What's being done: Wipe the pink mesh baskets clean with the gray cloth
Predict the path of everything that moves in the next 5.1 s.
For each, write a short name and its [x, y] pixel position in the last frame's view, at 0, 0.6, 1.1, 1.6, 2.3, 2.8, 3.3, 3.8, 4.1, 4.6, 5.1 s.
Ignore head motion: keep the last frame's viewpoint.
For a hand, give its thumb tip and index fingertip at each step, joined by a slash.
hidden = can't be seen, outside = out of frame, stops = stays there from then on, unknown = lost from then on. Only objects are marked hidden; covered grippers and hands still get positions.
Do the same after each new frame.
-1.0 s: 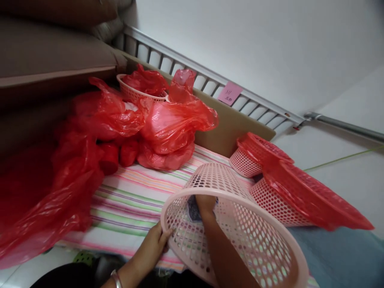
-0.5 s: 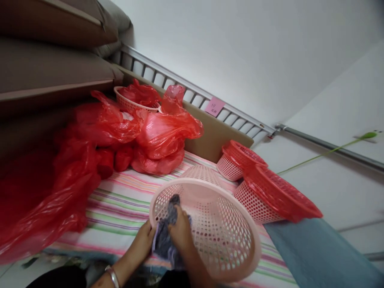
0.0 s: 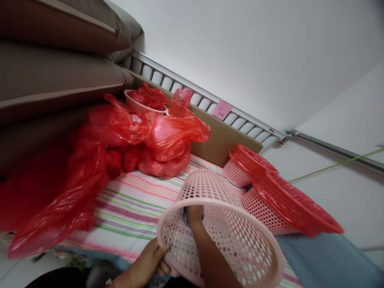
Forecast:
pink mesh basket: [216, 230] [200, 221] [202, 220] [199, 219] [201, 217] [195, 214] [201, 217] [204, 215] [193, 215] [201, 219] [199, 214]
gray cloth: [190, 214] [167, 229] [183, 208] [183, 207] [183, 205] [172, 214] [175, 224] [184, 208] [174, 213] [173, 227] [174, 216]
left hand: [171, 237]/[173, 248] [156, 217]/[158, 223] [159, 225]/[157, 238] [153, 215]/[153, 227] [156, 222]/[156, 238] [154, 215]/[152, 228] [167, 231]/[165, 238] [164, 222]/[164, 230] [153, 216]/[154, 225] [161, 223]/[163, 231] [162, 223]/[163, 231]
right hand: [190, 199]/[188, 192] [172, 221]/[173, 207] [182, 197]/[181, 189] unknown

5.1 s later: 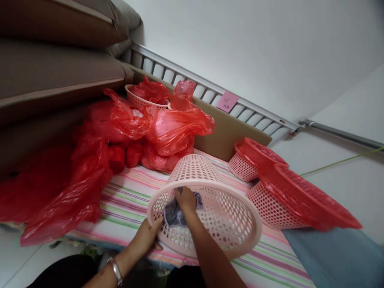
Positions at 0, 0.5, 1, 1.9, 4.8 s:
pink mesh basket: [203, 208] [195, 213] [204, 210] [206, 211] [215, 220]
gray cloth: [178, 210] [172, 250] [179, 202] [184, 207] [191, 206]
left hand: [166, 216]/[167, 223] [156, 208]/[156, 216] [160, 212]/[165, 213] [163, 211]/[166, 212] [170, 219]/[172, 226]
right hand: [179, 190]/[180, 188] [172, 244]/[167, 235] [186, 179]/[184, 176] [184, 196]/[187, 186] [191, 187]/[189, 184]

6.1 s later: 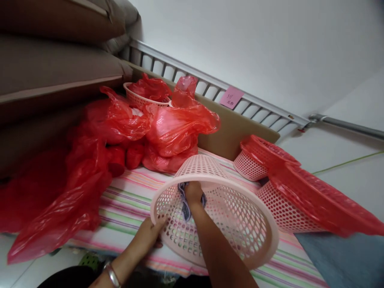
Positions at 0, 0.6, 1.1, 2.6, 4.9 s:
pink mesh basket: [211, 212] [205, 216] [208, 208] [202, 207] [204, 210]
gray cloth: [189, 200] [167, 248] [187, 201] [182, 211] [185, 204]
left hand: [166, 215]/[167, 224] [162, 214]/[164, 215] [165, 217]/[168, 219] [161, 219]/[164, 212] [161, 220]/[164, 212]
right hand: [188, 184]/[188, 180] [174, 232]/[171, 219] [183, 177]/[183, 174] [180, 190]/[178, 184] [182, 181]/[180, 177]

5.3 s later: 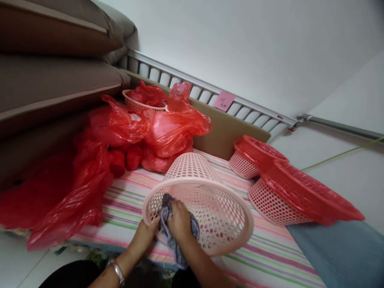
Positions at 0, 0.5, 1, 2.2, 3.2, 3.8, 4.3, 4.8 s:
gray cloth: [175, 227] [174, 219] [182, 201] hidden [181, 203] [176, 218] [174, 213] [179, 202]
left hand: [162, 215]/[163, 209] [157, 206]/[157, 198] [161, 210]/[162, 201] [160, 211]/[162, 202] [166, 219]/[169, 208] [159, 210]/[161, 205] [160, 210]/[164, 207] [163, 213]/[164, 209]
right hand: [173, 214]/[170, 203] [174, 204]/[172, 195] [178, 182]/[176, 176] unknown

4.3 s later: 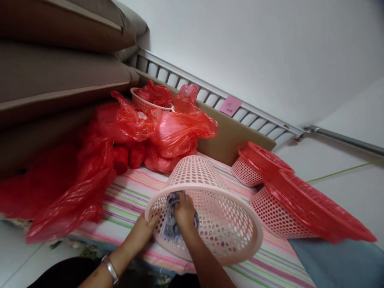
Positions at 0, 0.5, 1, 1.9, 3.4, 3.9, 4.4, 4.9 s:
pink mesh basket: [202, 211] [202, 206] [197, 209] [200, 203] [196, 207] [200, 212] [198, 204] [197, 208]
gray cloth: [175, 216] [180, 205] [168, 248] [177, 208] [175, 225] [175, 216] [181, 198] [171, 252]
left hand: [161, 212]/[165, 209] [164, 215]/[165, 211] [159, 210]/[160, 209] [161, 213]/[162, 202] [159, 212]/[162, 207] [162, 214]/[165, 208] [163, 213]/[162, 207] [162, 215]/[161, 218]
right hand: [181, 205]/[178, 194] [179, 189]/[179, 183] [171, 238]/[169, 221] [178, 195]/[178, 188] [177, 219]/[172, 207] [179, 208]/[177, 197] [182, 181]/[181, 176] [176, 246]/[170, 230]

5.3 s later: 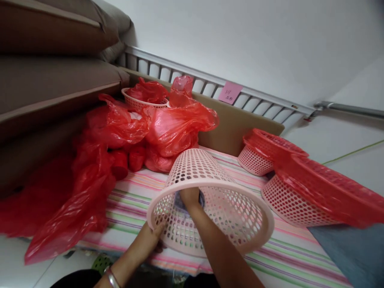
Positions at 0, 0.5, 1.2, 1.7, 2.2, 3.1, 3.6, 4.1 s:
pink mesh basket: [206, 205] [201, 202] [221, 219] [209, 216] [206, 210] [205, 213] [202, 208] [203, 212]
gray cloth: [186, 200] [184, 216] [205, 259] [200, 232] [195, 203] [190, 218] [188, 208] [186, 266]
left hand: [168, 218]/[168, 216] [169, 217]/[168, 221] [193, 251]/[185, 237] [180, 244]/[172, 226] [178, 236]/[170, 225] [179, 240]/[174, 230] [177, 235]/[169, 228] [172, 238]/[173, 232]
right hand: [184, 184]/[182, 178] [184, 203]/[179, 196] [208, 242]/[198, 231] [199, 218]/[193, 211] [191, 183]/[188, 175] [190, 198]/[187, 187] [187, 195]/[185, 187] [184, 250]/[179, 233]

